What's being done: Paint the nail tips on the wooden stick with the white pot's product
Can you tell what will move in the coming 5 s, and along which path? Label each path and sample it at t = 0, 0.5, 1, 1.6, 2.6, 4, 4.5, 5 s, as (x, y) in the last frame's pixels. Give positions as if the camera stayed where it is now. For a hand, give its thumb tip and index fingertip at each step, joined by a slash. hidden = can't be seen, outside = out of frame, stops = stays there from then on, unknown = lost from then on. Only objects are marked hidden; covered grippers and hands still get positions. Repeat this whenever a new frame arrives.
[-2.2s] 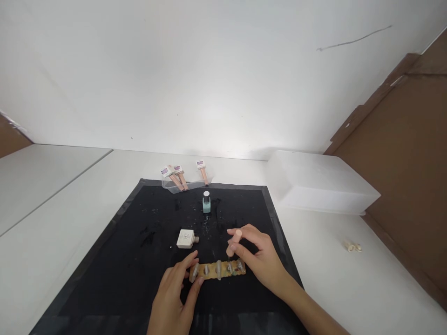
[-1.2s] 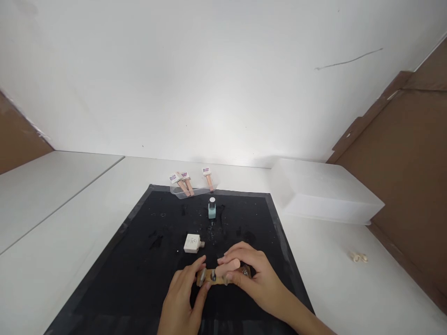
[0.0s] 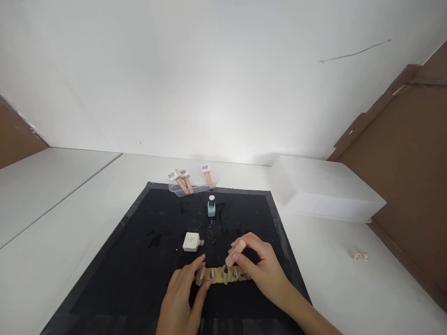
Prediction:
right hand: (232, 251)/(230, 261) (232, 255)/(231, 264) (233, 252)/(231, 259) (235, 248)/(229, 249) (232, 254)/(230, 263) (237, 249)/(230, 244) (232, 258)/(225, 258) (231, 261)/(226, 265)

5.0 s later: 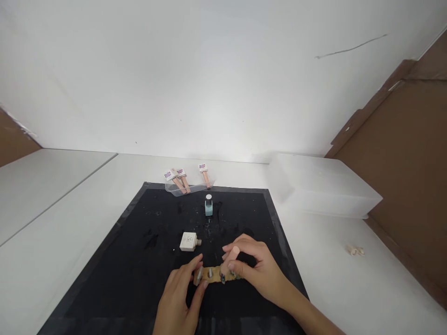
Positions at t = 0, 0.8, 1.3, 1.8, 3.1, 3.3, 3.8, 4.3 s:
peach-handled nail polish brush: (230, 261) (231, 261) (232, 263) (232, 265) (232, 249) (232, 262) (233, 262) (231, 267)
right hand: (227, 260)/(222, 265) (227, 260)/(222, 263) (227, 262)/(223, 268) (226, 263)/(222, 270) (229, 252)/(221, 248) (227, 258)/(222, 266) (227, 258)/(224, 271) (225, 264)/(223, 276)

